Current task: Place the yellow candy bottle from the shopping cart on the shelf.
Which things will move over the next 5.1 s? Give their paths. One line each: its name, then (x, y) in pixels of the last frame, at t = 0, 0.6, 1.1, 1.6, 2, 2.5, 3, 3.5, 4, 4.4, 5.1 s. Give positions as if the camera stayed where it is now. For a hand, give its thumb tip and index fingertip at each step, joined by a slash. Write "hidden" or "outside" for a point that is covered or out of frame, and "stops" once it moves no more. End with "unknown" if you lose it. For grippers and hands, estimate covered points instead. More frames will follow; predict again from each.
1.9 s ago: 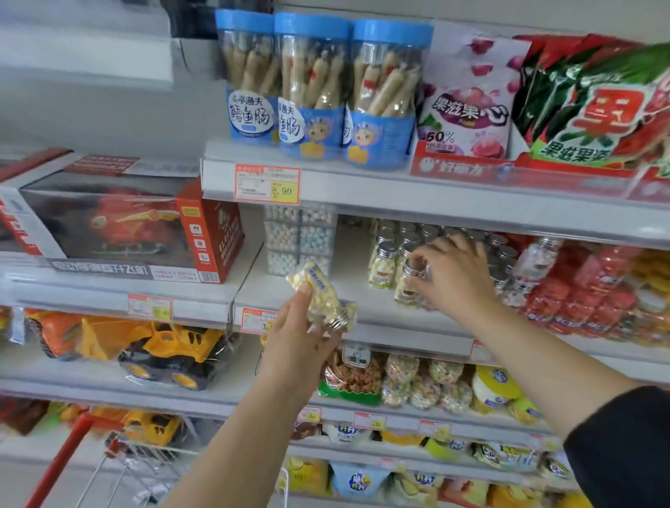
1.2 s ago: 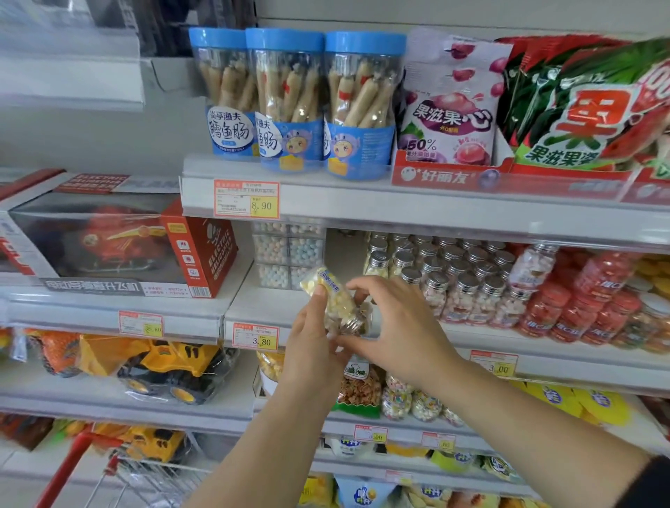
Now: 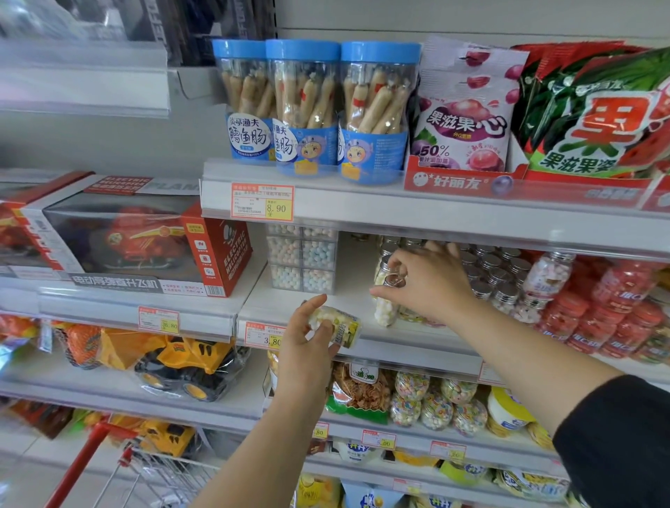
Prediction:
yellow candy bottle with silver cap: (335, 327) (336, 321) (384, 301) (432, 256) (419, 253) stops
left hand: (327, 324)/(331, 296) (329, 316)/(334, 288) (384, 311)/(365, 255) (394, 295)/(375, 270) (387, 298)/(375, 279) (385, 297)/(375, 283) (380, 297)/(372, 279) (381, 301)/(374, 286) (383, 302)/(375, 280) (311, 376)/(321, 362) outside
right hand: (370, 291)/(390, 273) (376, 283)/(391, 277) (378, 326)/(380, 297) (424, 268)/(430, 255) (417, 254)/(424, 242) (417, 258)/(424, 246) (417, 259)/(429, 256) (415, 259)/(429, 255) (422, 264)/(438, 249) (334, 391)/(330, 376) outside

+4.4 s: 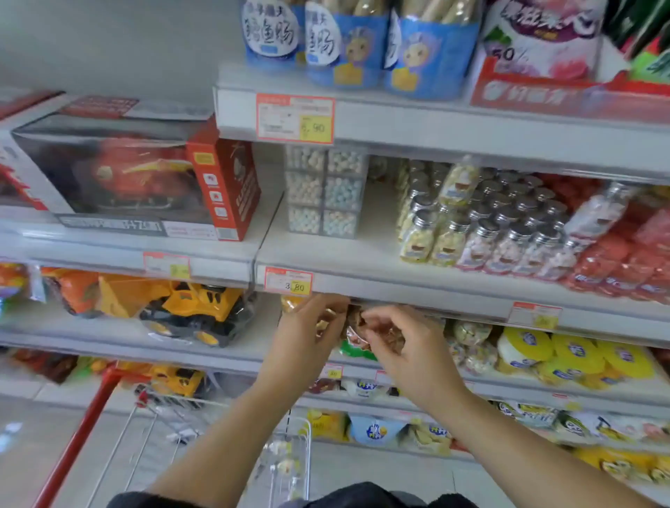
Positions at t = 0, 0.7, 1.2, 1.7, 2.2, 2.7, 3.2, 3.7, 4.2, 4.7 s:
yellow candy bottle with silver cap: hidden (278, 502) outside outside (266, 505) (233, 470) (250, 341) (396, 208) (423, 188) (424, 183)
yellow candy bottle with silver cap: hidden (253, 464) (266, 470) (253, 453) (256, 465) (246, 440) (296, 349) (477, 268) (505, 258) (500, 257)
yellow candy bottle with silver cap: hidden (274, 448) (274, 448) (273, 451) (272, 453) (282, 416) (303, 331) (459, 240) (484, 235) (477, 238)
left hand: (340, 321)/(351, 307) (229, 498)/(232, 482) outside/(279, 507) outside outside (240, 475)/(235, 485) (256, 343)/(253, 355) (404, 209)/(383, 196) (422, 184)/(418, 179) (425, 190)/(420, 180)
right hand: (368, 334)/(362, 321) (287, 502)/(278, 490) (294, 501)/(284, 492) (278, 466)/(274, 449) (279, 484)/(276, 463) (260, 480)/(270, 468) (285, 392)/(305, 366) (426, 295)/(439, 271) (452, 283)/(471, 271) (449, 281)/(466, 273)

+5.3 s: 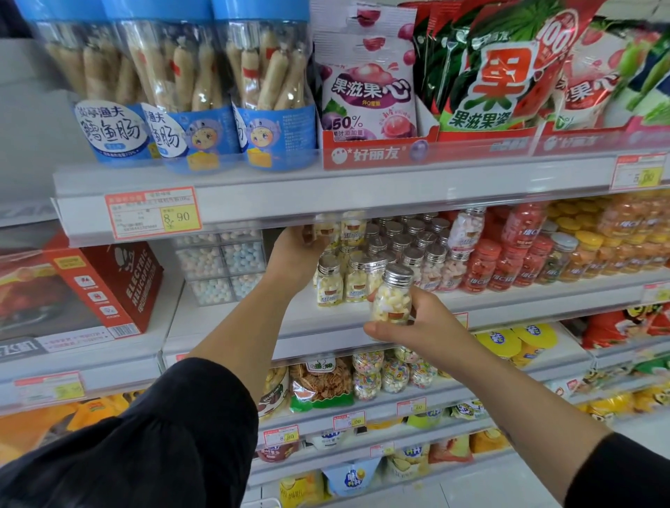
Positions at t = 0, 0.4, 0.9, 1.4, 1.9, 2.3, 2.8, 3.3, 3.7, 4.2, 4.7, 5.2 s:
yellow candy bottle with silver cap: (393, 296) (387, 294) (387, 310) (410, 263) (368, 243) (366, 243) (361, 244) (360, 243) (361, 243) (364, 234) stops
yellow candy bottle with silver cap: (377, 275) (368, 276) (354, 296) (321, 282) (328, 248) (330, 247) (331, 245) (330, 244) (330, 245) (331, 238) stops
left hand: (325, 238)/(323, 231) (307, 251)/(310, 234) (366, 323)/(364, 305) (320, 299)/(331, 293) (330, 259)/(315, 229) (329, 256)/(316, 228) (325, 254)/(315, 233) (326, 257)/(313, 236) (327, 258)/(313, 235) (316, 284)/(309, 260) (166, 506)/(172, 488) outside
right hand: (361, 327)/(375, 309) (355, 324)/(362, 303) (367, 345)/(350, 316) (383, 283)/(388, 273) (348, 252)/(376, 227) (346, 251)/(373, 229) (348, 253)/(371, 231) (355, 245)/(365, 231) (355, 248)/(366, 229) (370, 283)/(376, 270) (233, 493)/(237, 507) outside

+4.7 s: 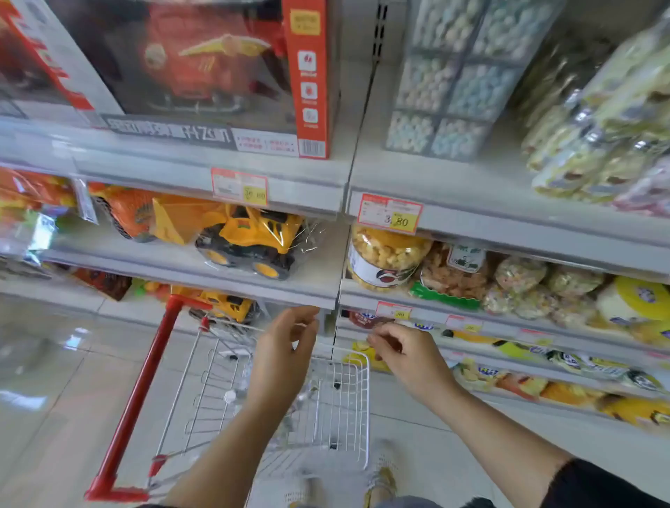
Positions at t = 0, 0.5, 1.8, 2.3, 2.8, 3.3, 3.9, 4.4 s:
colorful candy bottle with silver cap: hidden (294, 391) (312, 402) (314, 368) (456, 250) (506, 152) (550, 82) (550, 82)
colorful candy bottle with silver cap: hidden hidden (268, 405) (271, 382) (344, 324) (468, 241) (457, 243) (516, 136)
colorful candy bottle with silver cap: hidden hidden (285, 425) (289, 407) (353, 338) (430, 268) (421, 269) (459, 199)
colorful candy bottle with silver cap: hidden hidden hidden hidden hidden (410, 294) (403, 294) (430, 216)
left hand: (314, 326)/(321, 314) (263, 422)/(260, 406) (277, 433)/(279, 417) (286, 411)/(290, 392) (340, 339)/(360, 315) (427, 276)/(430, 247) (422, 277)/(425, 245) (455, 206)/(464, 165)
right hand: (368, 341)/(371, 353) (304, 424)/(306, 412) (307, 416)/(319, 401) (305, 384)/(309, 380) (426, 274)/(445, 259) (488, 173)/(515, 163) (487, 213)/(493, 181) (478, 179)/(469, 170)

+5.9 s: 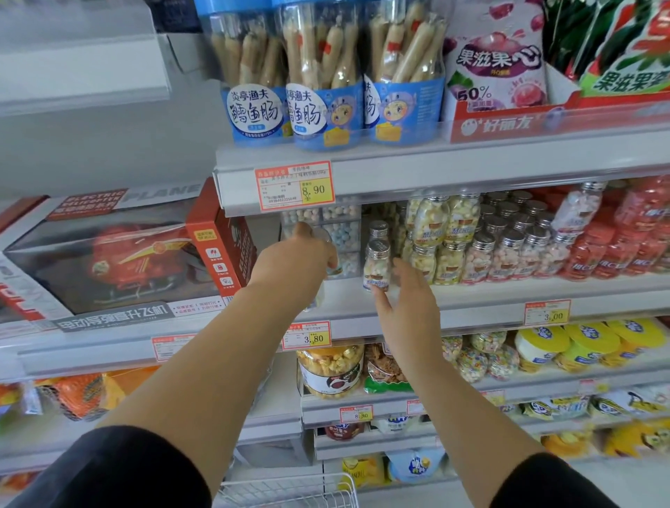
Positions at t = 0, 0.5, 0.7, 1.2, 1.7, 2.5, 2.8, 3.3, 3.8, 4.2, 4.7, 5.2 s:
colorful candy bottle with silver cap: (377, 266) (367, 237) stops
colorful candy bottle with silver cap: (331, 262) (335, 253) (334, 251) (349, 256) (374, 262) (378, 254) (383, 253) (380, 254) (378, 252) (372, 254) (373, 240) (373, 240)
colorful candy bottle with silver cap: (314, 296) (319, 295) (321, 294) (329, 300) (330, 284) (328, 283) (336, 280) (339, 279) (340, 279) (344, 276) (370, 276) (383, 270)
left hand: (307, 271)/(332, 253) (313, 273)/(339, 260) (313, 271)/(340, 261) (336, 266)/(353, 273) (335, 258)/(345, 255) (328, 284)/(316, 249) (334, 285)/(326, 257) (337, 286)/(330, 258) (337, 285)/(332, 260) (339, 284)/(334, 259) (367, 288)/(363, 266) (390, 285)/(370, 266)
right hand: (375, 291)/(390, 267) (367, 286)/(364, 279) (367, 284)/(361, 272) (353, 300)/(338, 287) (374, 302)/(368, 286) (367, 300)/(374, 277) (370, 296)/(379, 277) (379, 285)/(379, 262) (380, 274)/(370, 235) (382, 274)/(366, 242) (399, 302)/(384, 283) (401, 301)/(390, 275)

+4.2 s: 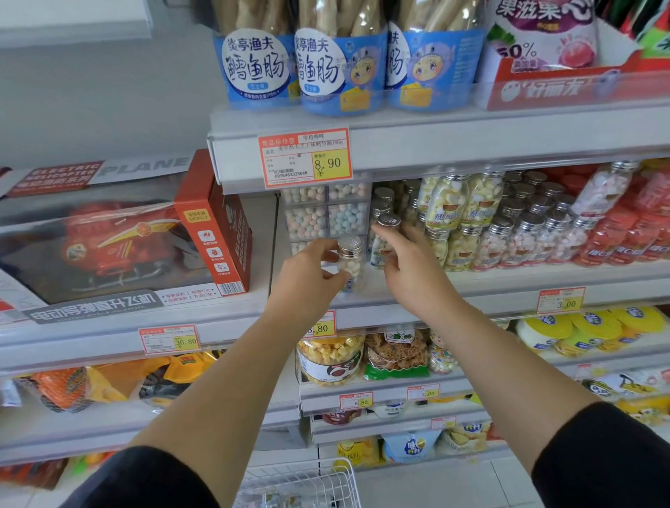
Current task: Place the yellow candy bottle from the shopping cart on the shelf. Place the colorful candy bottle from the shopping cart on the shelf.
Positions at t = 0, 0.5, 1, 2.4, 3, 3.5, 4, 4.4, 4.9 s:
colorful candy bottle with silver cap: (384, 239) (387, 224) (387, 224) (387, 224) (387, 224) (387, 224) hidden hidden hidden
colorful candy bottle with silver cap: (350, 262) (378, 262) (391, 256) (388, 232) (391, 227) (383, 234) hidden hidden hidden
left hand: (345, 270)/(339, 244) (375, 275)/(370, 252) (398, 272)/(376, 251) (346, 271)/(354, 244) (333, 282)/(349, 260) (326, 312)/(346, 288) outside/(266, 489) outside outside/(280, 494)
right hand: (390, 260)/(373, 225) (409, 290)/(393, 270) (412, 289)/(400, 261) (389, 277)/(377, 249) (388, 266)/(378, 243) (387, 296)/(367, 277) outside outside outside

